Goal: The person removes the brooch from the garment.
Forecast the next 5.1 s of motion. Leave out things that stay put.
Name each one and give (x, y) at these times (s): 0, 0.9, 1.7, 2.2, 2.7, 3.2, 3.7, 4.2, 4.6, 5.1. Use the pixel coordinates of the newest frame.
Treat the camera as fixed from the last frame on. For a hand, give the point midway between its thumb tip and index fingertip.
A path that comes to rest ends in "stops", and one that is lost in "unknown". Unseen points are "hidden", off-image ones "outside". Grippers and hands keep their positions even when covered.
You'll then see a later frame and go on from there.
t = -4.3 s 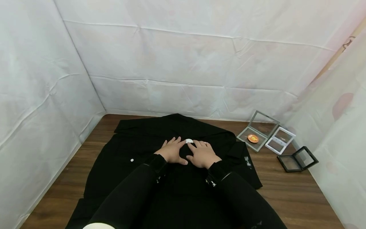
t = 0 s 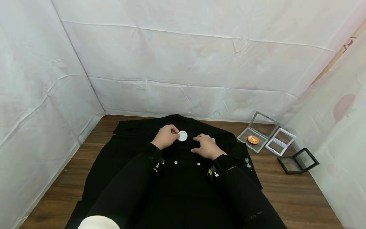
round red and yellow brooch with white back: (182, 135) (179, 136) (185, 149) (184, 155) (184, 154) (186, 155) stops
left hand: (177, 135) (173, 140) (179, 154) (178, 156) (178, 155) (180, 157) stops
right hand: (191, 145) (191, 140) (191, 149) (189, 154) (185, 159) stops

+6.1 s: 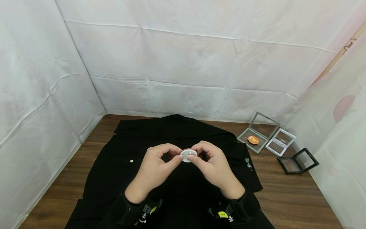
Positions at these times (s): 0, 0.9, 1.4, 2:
round red and yellow brooch with white back: (189, 155) (190, 156) (190, 156) (195, 161)
left hand: (182, 156) (183, 158) (186, 157) (188, 162)
right hand: (188, 157) (192, 152) (189, 156) (189, 165)

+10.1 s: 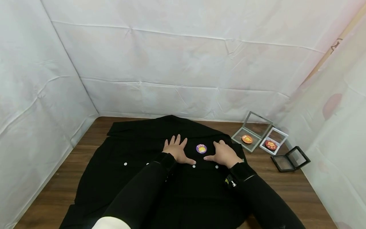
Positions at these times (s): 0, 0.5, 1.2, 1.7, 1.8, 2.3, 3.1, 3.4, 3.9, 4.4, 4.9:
round purple and yellow brooch with white back: (201, 149) (201, 149) (201, 149) (201, 148) (201, 148) (200, 146) (200, 141) stops
right hand: (209, 151) (210, 152) (207, 151) (203, 151) (203, 151) (202, 149) (203, 145) stops

